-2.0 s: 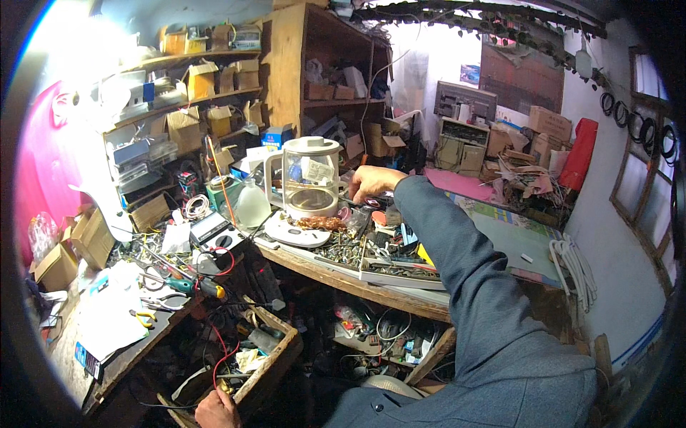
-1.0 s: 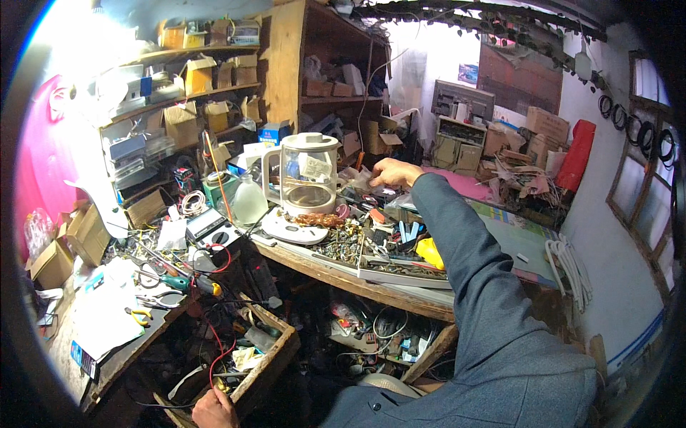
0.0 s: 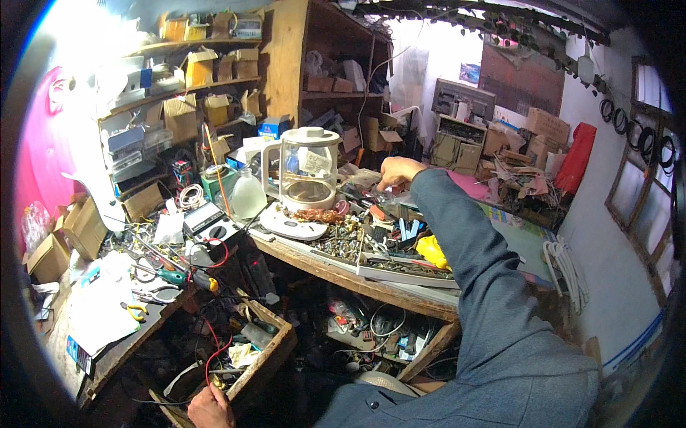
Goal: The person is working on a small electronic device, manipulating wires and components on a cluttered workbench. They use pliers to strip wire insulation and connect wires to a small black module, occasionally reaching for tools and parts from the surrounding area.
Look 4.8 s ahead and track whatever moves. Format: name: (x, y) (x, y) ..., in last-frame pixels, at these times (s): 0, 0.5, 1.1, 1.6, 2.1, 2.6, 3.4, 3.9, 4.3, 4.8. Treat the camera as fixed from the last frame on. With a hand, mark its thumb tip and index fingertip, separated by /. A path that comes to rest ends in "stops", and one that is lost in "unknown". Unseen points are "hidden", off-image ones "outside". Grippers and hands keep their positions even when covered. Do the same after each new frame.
left hand: (210, 383)/(213, 398) (210, 383)/(213, 399) (212, 384)/(213, 393) (210, 384)/(210, 391) (206, 382)/(205, 388) (206, 383)/(203, 393) (208, 386)/(204, 396) (209, 390)/(208, 398) (211, 397)/(208, 398) (224, 406)/(211, 396)
right hand: (381, 190)/(389, 186) (364, 198)/(364, 193) (286, 238)/(286, 230) (220, 378)/(227, 372) (221, 389)/(236, 381) (224, 395)/(229, 377) (225, 395)/(228, 379) (229, 398)/(231, 381) (237, 402)/(237, 386) (238, 403)/(238, 387)

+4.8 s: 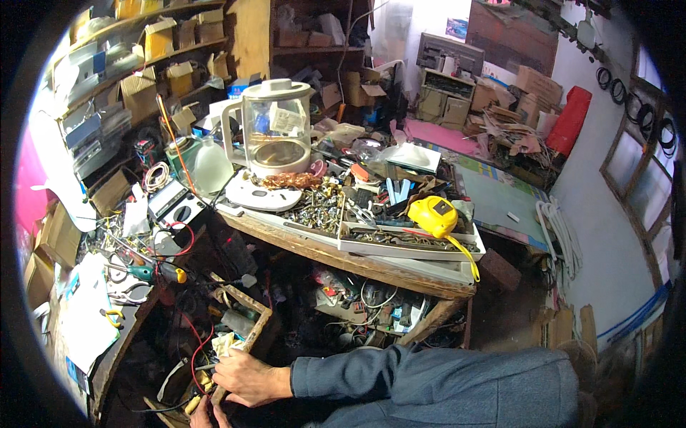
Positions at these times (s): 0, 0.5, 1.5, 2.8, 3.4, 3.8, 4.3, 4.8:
black cable: (166, 409) (166, 409) (166, 409) (180, 375) (181, 346) (165, 321) (215, 342) (353, 301)
left hand: (216, 407)/(202, 397) outside outside (181, 406)/(176, 407) (154, 410)/(151, 400) (234, 427)/(217, 414) (280, 409)/(277, 391) (190, 408)/(187, 401)
right hand: (231, 399)/(227, 383) (236, 400)/(230, 382) (235, 399)/(231, 381) (227, 289)/(227, 283) (242, 327)/(256, 325) (253, 401)/(232, 379) (338, 369)/(334, 364) (371, 300)/(367, 307)

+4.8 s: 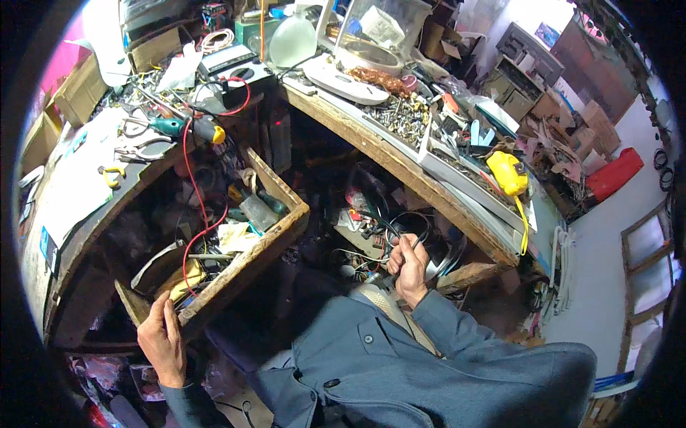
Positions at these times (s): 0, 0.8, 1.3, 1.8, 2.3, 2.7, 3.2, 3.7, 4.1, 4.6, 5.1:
right hand: (405, 236)/(397, 242) (397, 161)/(394, 163) (385, 168)/(384, 171) (390, 173)/(389, 177) (369, 188)/(371, 195) (343, 273)/(344, 272) (349, 272)/(348, 270) (359, 238)/(366, 239) (389, 214)/(391, 210) (400, 196)/(402, 192) (394, 197)/(398, 192)

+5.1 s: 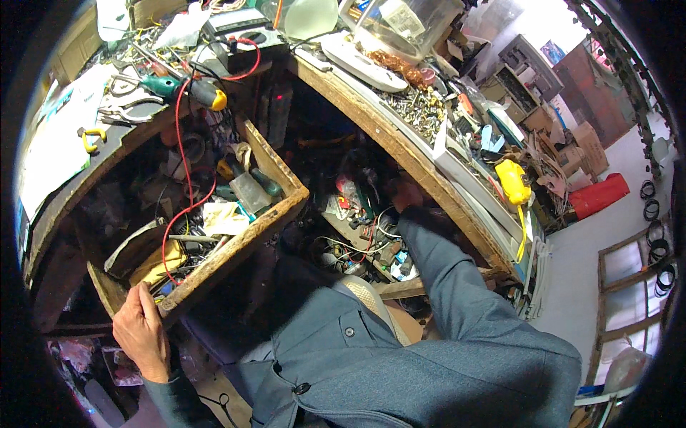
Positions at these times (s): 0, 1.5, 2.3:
right hand: (387, 190)/(391, 185) (365, 194)/(372, 179) (371, 199)/(375, 188)

